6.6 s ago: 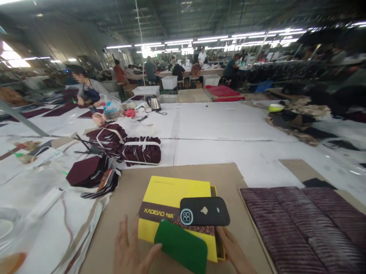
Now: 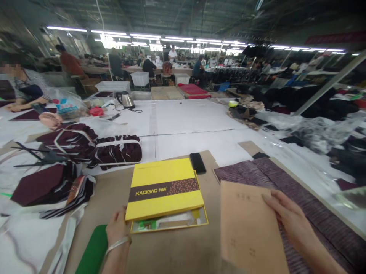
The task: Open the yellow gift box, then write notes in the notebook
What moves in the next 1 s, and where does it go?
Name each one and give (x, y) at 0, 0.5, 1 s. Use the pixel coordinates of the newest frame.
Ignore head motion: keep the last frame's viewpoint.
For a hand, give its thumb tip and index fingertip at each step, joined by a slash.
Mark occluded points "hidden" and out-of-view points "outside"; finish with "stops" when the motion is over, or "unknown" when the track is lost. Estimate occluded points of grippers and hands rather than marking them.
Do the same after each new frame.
brown-covered notebook: (252, 231) outside outside
left hand: (125, 208)/(124, 208) outside outside
right hand: (262, 195)/(260, 194) (225, 266)/(223, 266) outside

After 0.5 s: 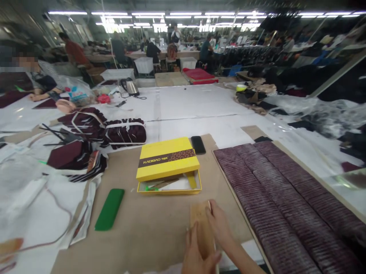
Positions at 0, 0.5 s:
brown-covered notebook: (203, 232) (204, 248)
left hand: (214, 250)/(195, 224) (210, 262)/(197, 236)
right hand: (207, 206)/(206, 208) (203, 229)/(195, 221)

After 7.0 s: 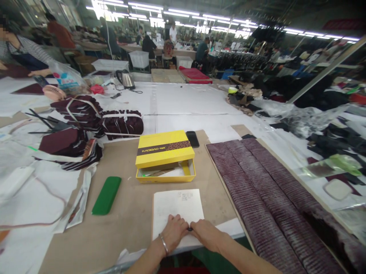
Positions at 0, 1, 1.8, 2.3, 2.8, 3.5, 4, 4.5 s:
black pen: (191, 228) (216, 214) (217, 207) (217, 216) (216, 226) (185, 241) (178, 237) (177, 240)
black pen cap: (189, 229) (189, 228) (200, 218) hidden hidden (173, 236) (171, 237) (170, 239)
left hand: (190, 232)/(187, 231) (190, 231)/(190, 228) (198, 217)/(199, 217) unknown
right hand: (193, 231)/(193, 232) (212, 214)/(210, 218) (217, 208)/(212, 203) unknown

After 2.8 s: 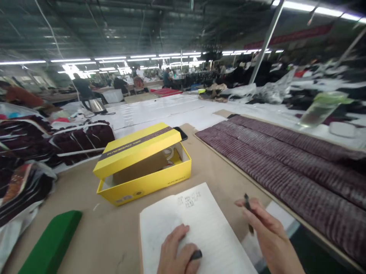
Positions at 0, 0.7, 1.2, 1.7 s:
black pen: (249, 213) outside outside outside
right hand: (240, 212)/(237, 205) outside outside outside/(194, 264)

